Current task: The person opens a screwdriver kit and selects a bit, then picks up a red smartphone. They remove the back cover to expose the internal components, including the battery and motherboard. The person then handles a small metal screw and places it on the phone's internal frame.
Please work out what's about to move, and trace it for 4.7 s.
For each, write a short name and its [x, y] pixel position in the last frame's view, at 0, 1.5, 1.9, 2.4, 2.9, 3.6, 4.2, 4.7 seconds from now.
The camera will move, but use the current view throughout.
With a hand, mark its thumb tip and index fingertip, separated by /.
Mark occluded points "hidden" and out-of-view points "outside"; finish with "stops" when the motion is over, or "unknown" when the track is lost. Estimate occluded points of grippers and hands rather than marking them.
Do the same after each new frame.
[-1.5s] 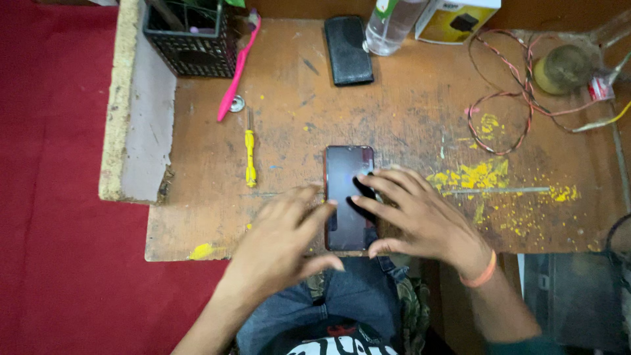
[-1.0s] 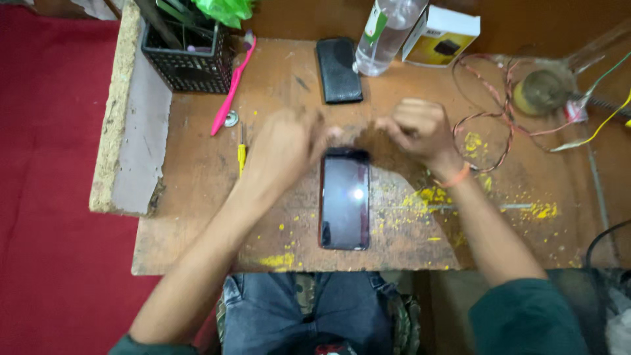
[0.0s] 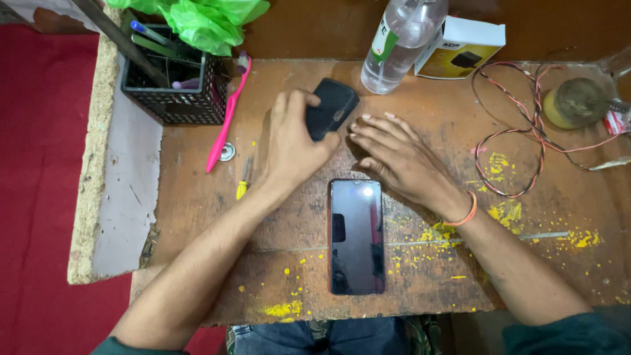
black screwdriver bit case: [328, 108] [347, 141] [338, 144] [339, 141] [334, 136] [312, 118] [342, 112] [352, 132]
left hand: [329, 133]/[310, 104] [323, 146]/[319, 77] [307, 132]/[318, 111] [305, 127]/[320, 108] [282, 119]/[294, 103] [244, 89]/[256, 75] [335, 170]/[362, 123] [324, 157]/[321, 121]
right hand: [361, 168]/[355, 135] [389, 142]/[382, 107] [389, 138]/[381, 107] [381, 162]/[391, 96] [391, 141]/[399, 91] [379, 155]/[376, 121] [374, 173]/[378, 132] [428, 135]/[411, 132]

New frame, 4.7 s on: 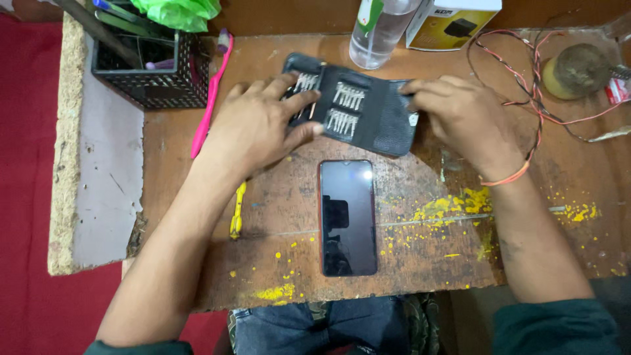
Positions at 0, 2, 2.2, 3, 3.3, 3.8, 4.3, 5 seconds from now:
black screwdriver bit case: [350, 106] [323, 101] stops
black mesh pen holder: [151, 69] [151, 69] [151, 69] [151, 69] [151, 69] [151, 69] [151, 69] [121, 69]
left hand: [320, 134]/[316, 94] [90, 6]/[88, 25] unknown
right hand: [433, 107]/[414, 104] [367, 137]/[362, 106] [367, 136]/[362, 106] [366, 136]/[362, 104] [366, 136]/[362, 105] [368, 135]/[364, 104] [368, 133]/[362, 102] [152, 43]/[137, 42]

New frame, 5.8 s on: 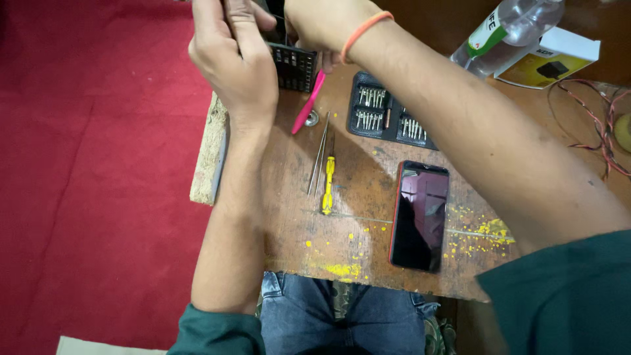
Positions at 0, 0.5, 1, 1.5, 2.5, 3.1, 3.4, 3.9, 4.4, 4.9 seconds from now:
black mesh pen holder: [293, 59] [309, 60] [300, 35] [315, 56] [302, 59] stops
left hand: outside [283, 27]/[281, 29] [295, 33]/[283, 48] [300, 28]/[282, 40] [261, 9]/outside [280, 35]/[272, 37] [283, 35]/[269, 35] [279, 35]/[269, 35] stops
right hand: [303, 42]/[306, 51] [311, 39]/[315, 46] [304, 39]/[298, 40] [326, 75]/[326, 43] [347, 60]/[322, 60] [338, 71]/[346, 78] [334, 69]/[345, 79] [336, 79]/[346, 85] [330, 81]/[337, 76] [324, 82]/[330, 67]

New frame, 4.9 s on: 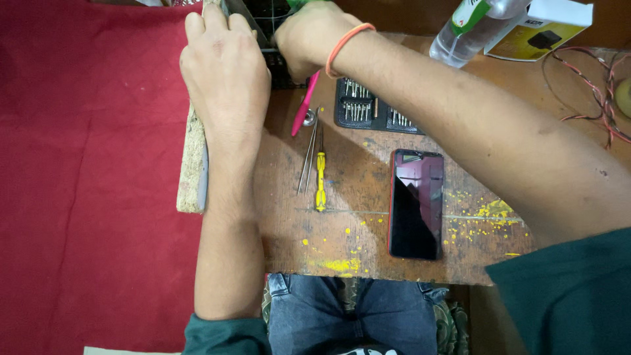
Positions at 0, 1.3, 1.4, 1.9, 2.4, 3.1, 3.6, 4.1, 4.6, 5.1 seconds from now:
black mesh pen holder: [276, 57] [281, 55] [282, 54] [282, 51] [284, 58] [288, 61] [280, 64] [283, 55] [277, 49] [275, 54]
small spool of solder wire: hidden hidden hidden hidden [285, 47] [284, 49] [274, 54] hidden hidden hidden
left hand: [247, 34]/[237, 34] [274, 52]/[251, 53] [274, 53]/[251, 52] [272, 52]/[248, 51] [269, 52]/[250, 54] [264, 44]/[261, 34] [260, 44]/[250, 40] [253, 32]/[237, 32] [250, 27]/[226, 33] [254, 42]/[239, 45]
right hand: [304, 75]/[309, 60] [309, 81]/[316, 72] [305, 82]/[308, 66] [304, 80]/[301, 62] [298, 78]/[290, 53] [298, 84]/[291, 57] [302, 89]/[299, 57] [297, 71]/[280, 57] [293, 66]/[280, 55] [286, 68]/[260, 28]

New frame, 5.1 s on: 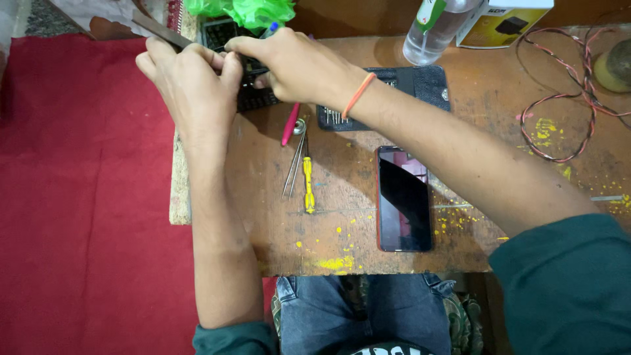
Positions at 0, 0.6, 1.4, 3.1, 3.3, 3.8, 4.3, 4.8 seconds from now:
small spool of solder wire: hidden hidden [182, 18] hidden hidden [457, 106] [475, 134] [469, 125]
left hand: [231, 60]/[218, 64] [219, 50]/[204, 56] [171, 17]/[169, 34] outside [32, 12]/[73, 16] [448, 107]/[455, 89] [476, 151]/[474, 115] [456, 138]/[447, 110]
right hand: [262, 80]/[234, 47] [270, 78]/[236, 46] [244, 86]/[237, 66] [275, 77]/[279, 70] [285, 92]/[284, 65] [513, 159]/[484, 146] [490, 150]/[484, 106] [458, 139]/[480, 108]

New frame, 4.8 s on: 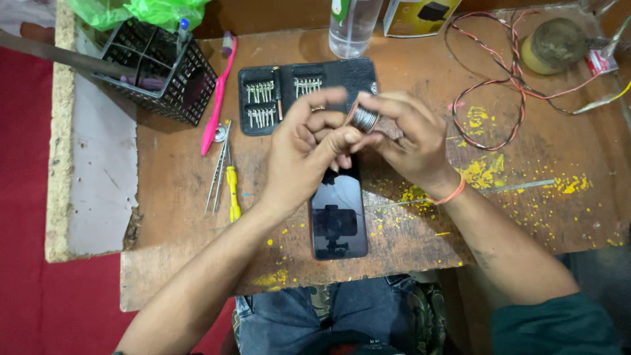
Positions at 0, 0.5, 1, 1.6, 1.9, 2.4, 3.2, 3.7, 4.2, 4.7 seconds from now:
small spool of solder wire: [363, 117] [357, 111] [354, 125] [350, 133] [357, 111] [350, 126] [349, 115] [354, 106] [356, 111] [358, 103]
left hand: [350, 133]/[341, 102] [337, 144]/[336, 133] [326, 134]/[326, 129] [315, 122]/[308, 107] [335, 158]/[339, 143] [322, 123]/[322, 112] [329, 132]/[325, 124] [336, 143]/[326, 146] [330, 127]/[318, 118] [342, 141]/[327, 146]
right hand: [357, 134]/[366, 98] [356, 131]/[354, 100] [359, 140]/[353, 106] [351, 135]/[340, 115] [353, 126]/[356, 101] [362, 125]/[340, 111] [349, 135]/[354, 100] [353, 119]/[355, 92] [350, 127]/[356, 103] [359, 109]/[370, 90]

